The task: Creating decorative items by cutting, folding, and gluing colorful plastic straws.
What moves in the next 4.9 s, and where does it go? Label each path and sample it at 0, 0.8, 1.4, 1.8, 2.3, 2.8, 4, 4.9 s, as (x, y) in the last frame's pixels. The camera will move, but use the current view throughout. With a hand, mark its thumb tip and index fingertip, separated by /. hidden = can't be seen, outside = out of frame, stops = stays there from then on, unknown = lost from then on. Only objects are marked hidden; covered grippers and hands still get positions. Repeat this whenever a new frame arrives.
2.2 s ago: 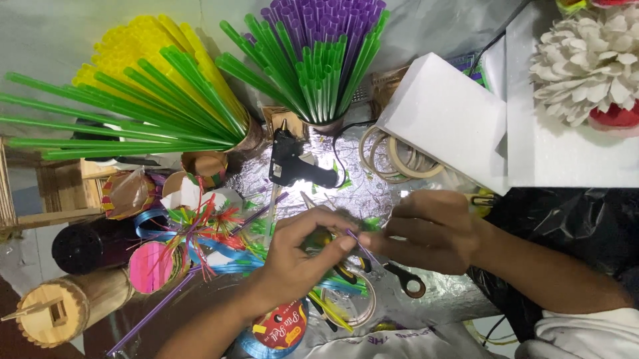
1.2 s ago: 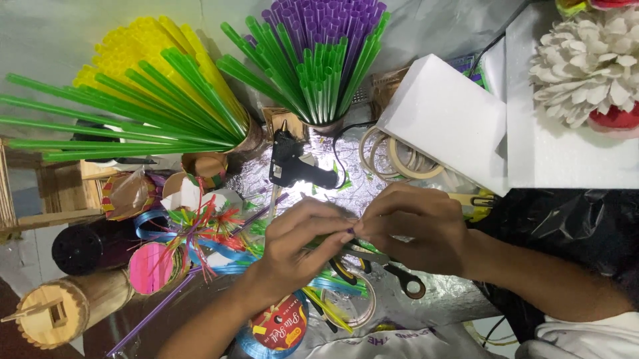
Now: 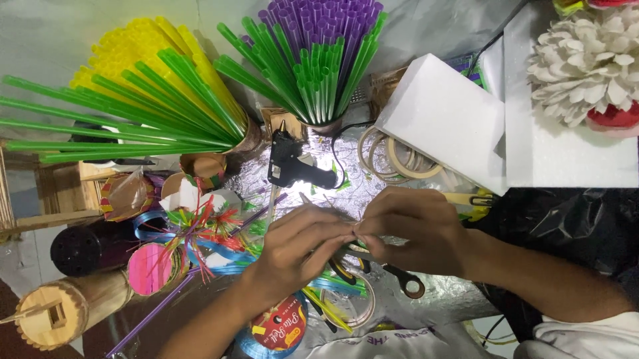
short fringed purple straw piece: (353, 234) (351, 230) (350, 227) (339, 232) (335, 229) (279, 230) (306, 209) (305, 214)
black hot glue gun: (292, 166) (292, 166) (292, 166) (292, 166) (292, 166) (292, 166) (424, 196) (380, 230)
left hand: (351, 239)/(354, 227) (358, 247)/(361, 236) (357, 248)/(356, 217) (354, 233)/(352, 218) (349, 229)/(348, 220) (302, 238)/(298, 223) (318, 220)/(318, 202) (324, 219)/(319, 202)
right hand: (360, 230)/(362, 234) (365, 244)/(359, 245) (368, 217)/(363, 212) (360, 226)/(359, 219) (355, 230)/(351, 225) (318, 201)/(310, 164) (388, 199)/(389, 194) (371, 239)/(361, 225)

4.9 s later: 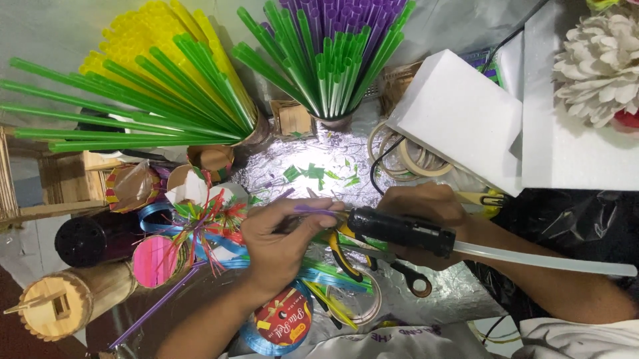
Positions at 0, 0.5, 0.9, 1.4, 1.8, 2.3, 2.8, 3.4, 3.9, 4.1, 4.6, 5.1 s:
short fringed purple straw piece: (316, 210) (318, 211) (319, 209) (318, 208) (317, 209) (318, 209) (317, 211) (305, 209) (264, 251) (264, 246) (276, 229) (329, 227)
black hot glue gun: (399, 230) (398, 231) (399, 231) (399, 227) (401, 228) (402, 229) (403, 230) (413, 236) (328, 181) (307, 163) (299, 160) (305, 159)
left hand: (335, 217)/(331, 199) (336, 216)/(330, 201) (338, 218)/(331, 198) (336, 216)/(328, 192) (334, 216)/(327, 192) (334, 215)/(328, 192) (336, 217)/(332, 199) (322, 210)/(325, 200) (285, 250)/(285, 237) (284, 248)/(286, 234) (295, 231)/(291, 221) (344, 227)/(341, 219)
right hand: (384, 238)/(374, 223) (383, 238)/(375, 225) (382, 238)/(380, 228) (385, 235)/(384, 226) (385, 236)/(391, 228) (387, 235)/(393, 227) (387, 233)/(394, 228) (396, 241)/(396, 232) (346, 202)/(337, 175) (322, 184)/(317, 153) (312, 184)/(316, 141) (359, 235)/(356, 216)

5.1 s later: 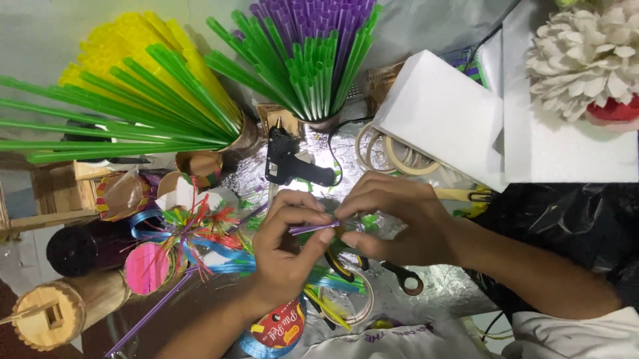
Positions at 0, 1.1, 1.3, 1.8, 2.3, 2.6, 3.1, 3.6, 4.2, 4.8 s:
short fringed purple straw piece: (313, 227) (318, 217) (321, 217) (344, 184) (353, 176) (350, 180) (326, 224) (320, 221) (336, 214) (327, 224)
left hand: (329, 228)/(326, 219) (334, 220)/(331, 211) (336, 220)/(335, 211) (346, 228)/(342, 194) (350, 256)/(328, 274) (354, 247)/(366, 240) (340, 230)/(336, 211) (338, 227)/(337, 211) (334, 226)/(342, 227) (347, 238)/(341, 208)
right hand: (343, 234)/(338, 216) (344, 218)/(342, 218) (347, 214)/(344, 215) (367, 189)/(370, 183) (378, 181)/(380, 172) (374, 187)/(377, 179) (348, 220)/(343, 214) (343, 224)/(345, 224) (356, 218)/(358, 209) (351, 225)/(348, 217)

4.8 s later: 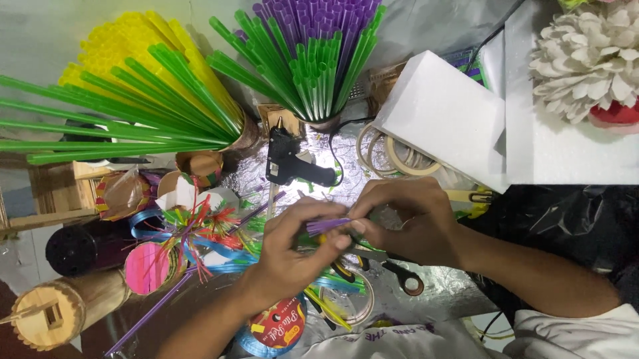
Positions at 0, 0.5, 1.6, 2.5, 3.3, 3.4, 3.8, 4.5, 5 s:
left hand: (348, 239)/(343, 210) (342, 230)/(336, 219) (333, 226)/(331, 217) (335, 228)/(333, 224) (332, 229)/(331, 226) (334, 232)/(331, 229) (335, 233)/(331, 230) (321, 230)/(322, 228) (328, 228)/(326, 222)
right hand: (353, 226)/(349, 219) (350, 223)/(349, 225) (344, 229)/(345, 224) (350, 224)/(347, 228) (466, 160)/(456, 176) (494, 151)/(465, 179) (387, 199)/(385, 183) (423, 184)/(420, 183) (507, 193)/(463, 195)

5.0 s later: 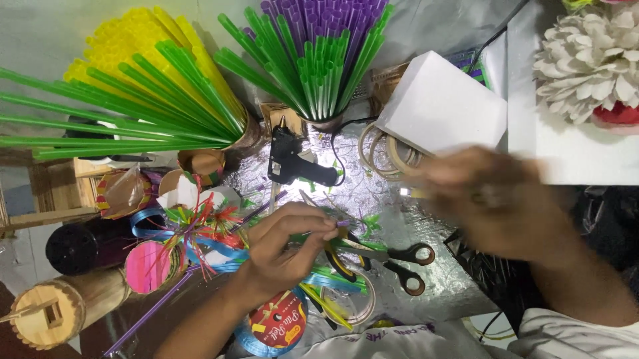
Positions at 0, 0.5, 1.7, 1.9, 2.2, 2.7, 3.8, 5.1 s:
short fringed purple straw piece: (339, 224) (340, 208) (333, 219) (324, 229) (329, 223) (308, 214) (315, 228) (350, 187)
left hand: (330, 227)/(328, 221) (310, 245)/(311, 243) (344, 235)/(316, 195) (338, 223)/(338, 217) (329, 218)/(334, 220) (313, 210)/(313, 210) (327, 219)/(332, 224) (248, 234)/(263, 247)
right hand: (509, 193)/(465, 195) (369, 212)/(361, 203) (353, 213)/(342, 205) (349, 219)/(339, 216) (353, 205)/(338, 211) (384, 175)/(374, 180) (353, 208)/(351, 210) (368, 197)/(367, 188)

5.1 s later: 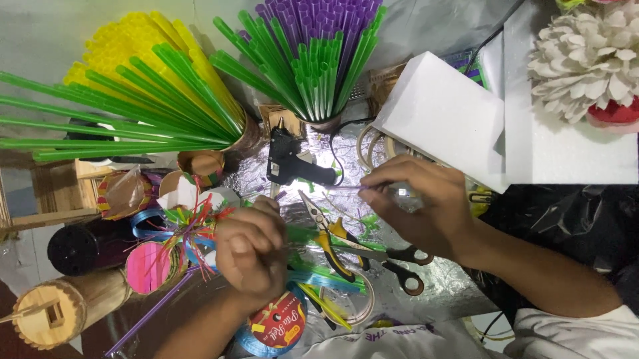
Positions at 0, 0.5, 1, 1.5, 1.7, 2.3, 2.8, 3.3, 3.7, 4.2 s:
short fringed purple straw piece: (346, 187) (321, 222) (326, 227) (295, 217) (297, 214) (315, 219) (327, 216) (327, 218) (337, 208) (336, 212)
left hand: (246, 234)/(261, 247) (337, 220)/(333, 212) (345, 222)/(340, 214) (314, 213)/(312, 216) (309, 217)/(311, 215) (338, 220)/(333, 220) (340, 217)/(338, 206) (336, 218)/(337, 211) (303, 206)/(319, 220) (306, 215)/(320, 240)
right hand: (364, 197)/(363, 188) (345, 216)/(337, 215) (349, 218)/(344, 224) (368, 209)/(366, 213) (370, 201)/(369, 202) (346, 221)/(342, 230) (350, 215)/(346, 217) (343, 224)/(340, 221) (361, 210)/(353, 224) (351, 211)/(346, 220)

